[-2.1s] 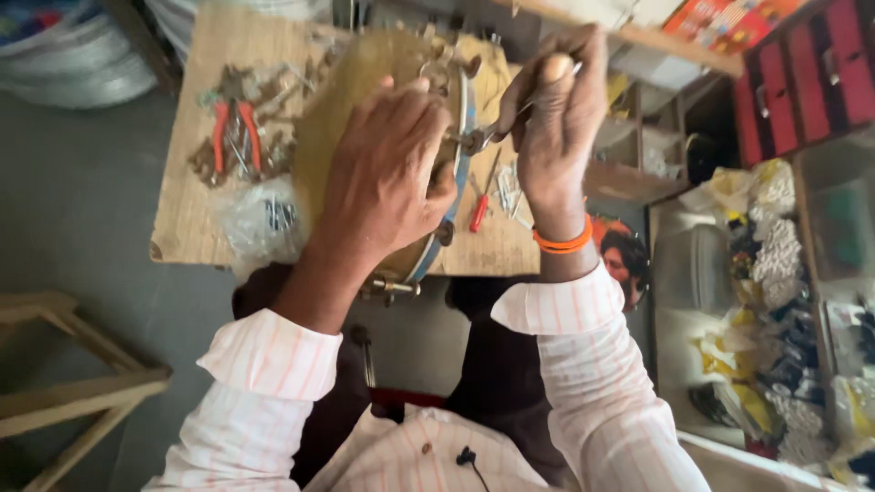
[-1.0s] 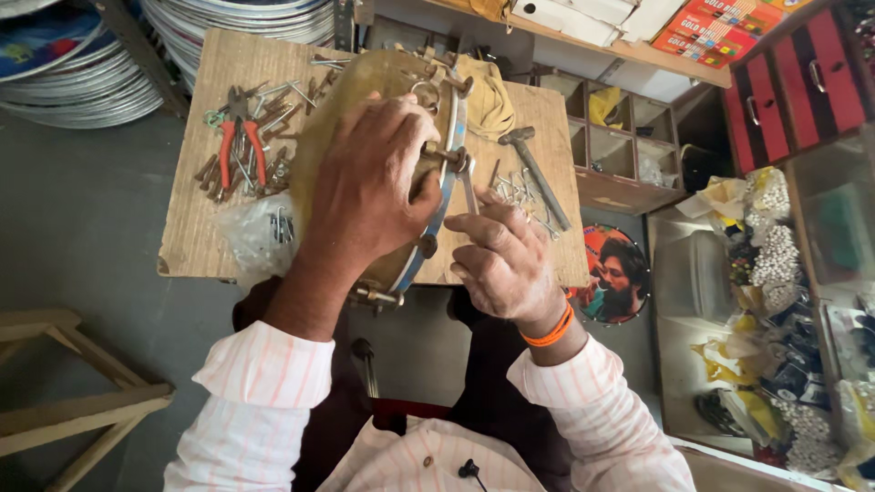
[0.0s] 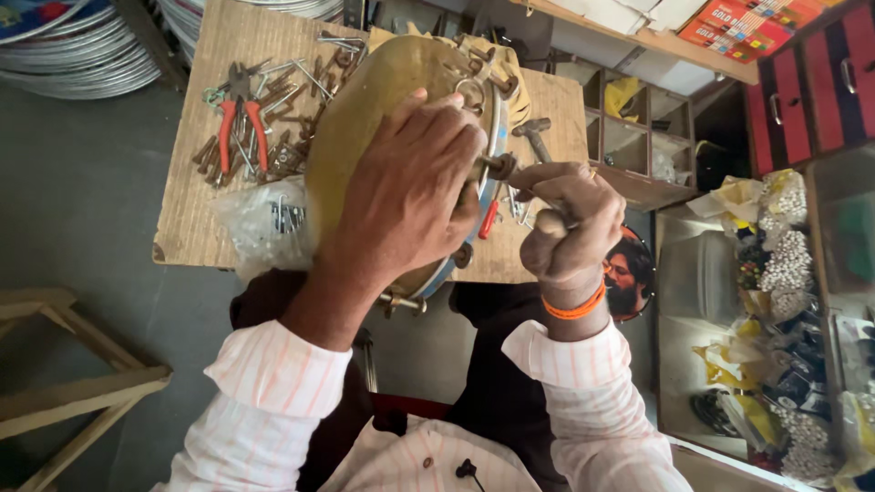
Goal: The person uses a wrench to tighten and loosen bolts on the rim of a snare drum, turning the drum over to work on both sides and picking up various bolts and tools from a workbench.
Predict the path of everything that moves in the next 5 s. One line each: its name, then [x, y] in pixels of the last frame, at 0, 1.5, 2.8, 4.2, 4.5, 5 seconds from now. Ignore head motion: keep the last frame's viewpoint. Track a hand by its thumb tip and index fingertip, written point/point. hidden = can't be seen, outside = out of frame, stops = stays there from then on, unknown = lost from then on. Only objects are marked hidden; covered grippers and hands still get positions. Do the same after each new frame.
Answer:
brass drum with blue rim: [403, 167] [406, 178] [425, 204] [418, 188] [414, 204] [425, 203]
steel open-end wrench: [533, 193] hidden [651, 251] [568, 151] [626, 149] [579, 238]
left hand: [464, 177]/[474, 137] [458, 119]/[472, 120] [481, 167]/[492, 148] [494, 182]/[486, 162] [490, 166]/[482, 149] [493, 181]/[490, 153]
right hand: [534, 212]/[550, 179] [395, 295]/[428, 258] [685, 259]/[671, 241] [656, 77]/[610, 96] [729, 114]/[686, 98] [605, 294]/[599, 261]

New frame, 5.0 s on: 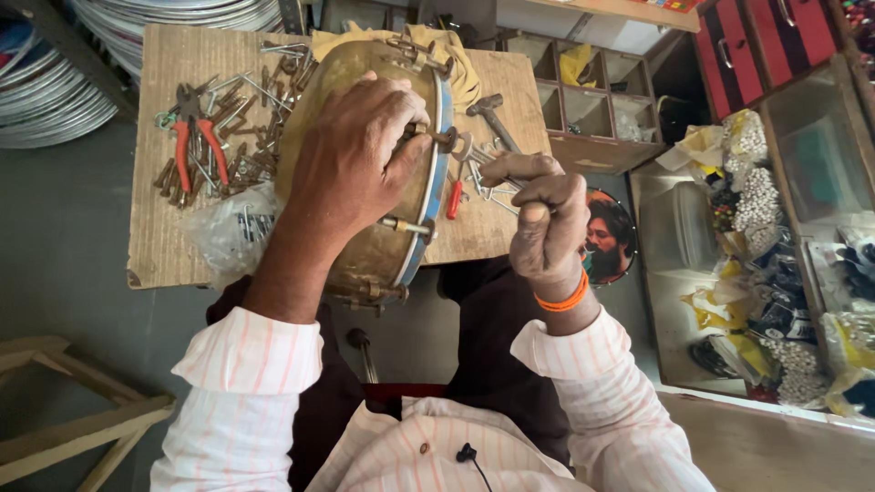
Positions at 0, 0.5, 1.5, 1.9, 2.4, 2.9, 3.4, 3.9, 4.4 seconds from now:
steel open-end wrench: [500, 171] [460, 172] [507, 131] [538, 110] [536, 181] [500, 185] [501, 117] [541, 141] [485, 158]
left hand: [427, 141]/[417, 114] [408, 133]/[406, 104] [413, 146]/[423, 134] [430, 142]/[422, 125] [430, 147]/[425, 126] [436, 159]/[430, 130] [425, 154]/[433, 130] [411, 132]/[412, 117] [391, 136]/[408, 111]
right hand: [527, 214]/[526, 192] [442, 243]/[458, 234] [564, 121]/[543, 116] [580, 52]/[560, 42] [565, 205]/[561, 189] [513, 231]/[513, 203] [562, 51]/[536, 58] [591, 140]/[578, 132] [510, 194]/[513, 180]

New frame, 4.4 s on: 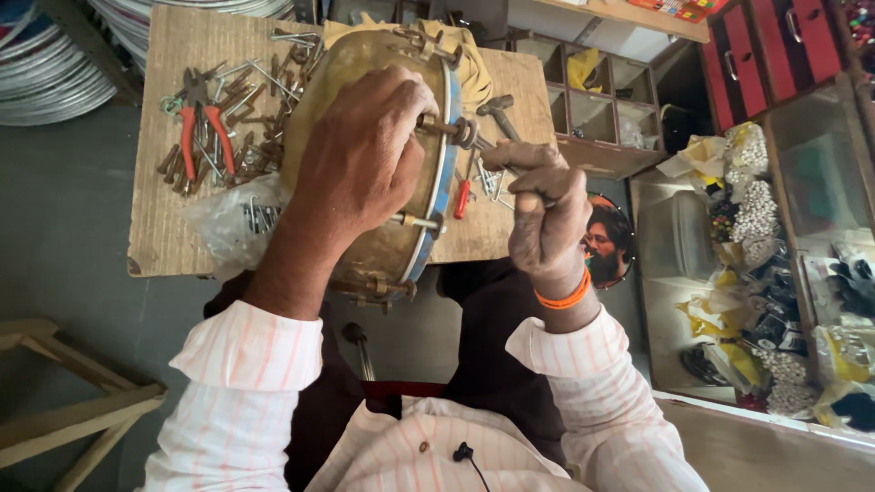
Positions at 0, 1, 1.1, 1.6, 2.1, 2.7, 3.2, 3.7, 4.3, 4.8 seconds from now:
brass drum with blue rim: [373, 164] [368, 155] [364, 161] [369, 165] [358, 158] [357, 161] [363, 161] [368, 153] [371, 160] [367, 141]
steel open-end wrench: [500, 159] [507, 72] [513, 88] [532, 153] [495, 141] [478, 138] [480, 144] [501, 115] [600, 75] [433, 274]
left hand: [404, 131]/[423, 107] [416, 123]/[419, 106] [420, 121]/[416, 109] [411, 130]/[410, 100] [367, 109]/[385, 82] [370, 106]/[387, 89] [397, 116]/[406, 105] [400, 133]/[411, 106] [389, 103]/[407, 88] [354, 34]/[385, 1]
right hand: [526, 196]/[528, 181] [556, 20]/[537, 17] [576, 35]/[562, 23] [575, 177]/[569, 156] [523, 175]/[524, 154] [502, 183]/[508, 162] [498, 188]/[500, 160] [540, 130]/[529, 95] [672, 40]/[618, 55] [408, 265]/[421, 237]

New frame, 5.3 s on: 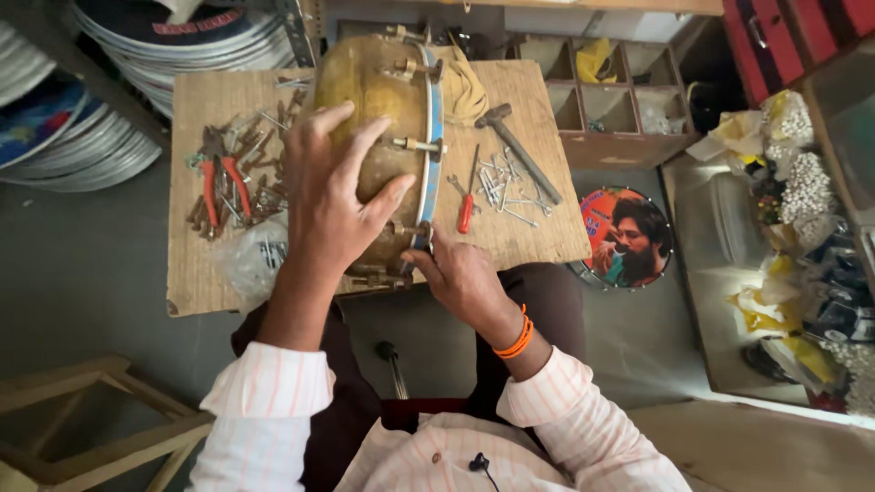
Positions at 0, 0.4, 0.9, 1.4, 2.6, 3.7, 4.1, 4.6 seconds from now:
brass drum with blue rim: [373, 160] [366, 166] [371, 202] [368, 208] [350, 215] [334, 198] stops
steel open-end wrench: [424, 243] [419, 240] [425, 284] [416, 270] [487, 245] [440, 168] [442, 177] [445, 174]
left hand: [407, 177]/[376, 122] [415, 162]/[396, 142] [431, 215]/[418, 199] [428, 200]/[414, 179] [361, 174]/[375, 152] [353, 161]/[359, 137] [354, 167]/[363, 141] [359, 172]/[367, 141]
right hand: [408, 258]/[429, 228] [406, 258]/[428, 225] [413, 298]/[431, 275] [402, 284]/[428, 268] [491, 222]/[490, 219] [450, 180]/[459, 171] [455, 196]/[464, 191] [461, 187]/[472, 184]

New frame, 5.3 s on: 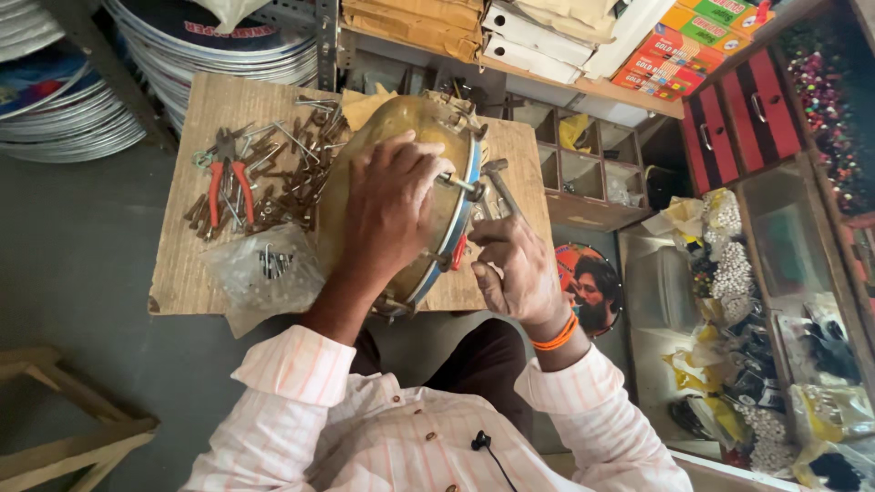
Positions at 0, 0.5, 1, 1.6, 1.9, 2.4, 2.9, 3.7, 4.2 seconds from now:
steel open-end wrench: [488, 219] [524, 193] [524, 161] [508, 195] [503, 194] [501, 195] [508, 152] [504, 195] [496, 191]
left hand: [430, 184]/[445, 163] [432, 198]/[452, 168] [459, 203]/[453, 166] [433, 181]/[436, 148] [433, 184]/[436, 150] [441, 190]/[444, 156] [441, 194]/[448, 158] [431, 182]/[438, 152] [434, 183]/[439, 149]
right hand: [485, 251]/[492, 247] [523, 184]/[518, 182] [558, 108]/[550, 119] [525, 213]/[524, 206] [509, 216]/[515, 208] [515, 217]/[515, 198] [543, 96]/[524, 112] [515, 214]/[518, 209] [505, 205]/[508, 183]

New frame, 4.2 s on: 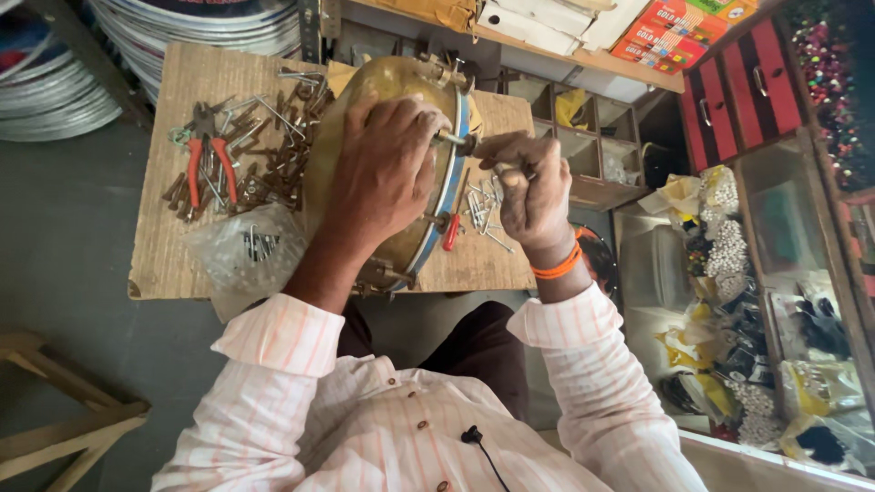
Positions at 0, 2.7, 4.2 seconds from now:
brass drum with blue rim: [387, 174] hidden [404, 187]
steel open-end wrench: [498, 160] [445, 279] [491, 206]
right hand: [507, 173]/[510, 152] [448, 269]/[449, 240] [473, 254]/[485, 247]

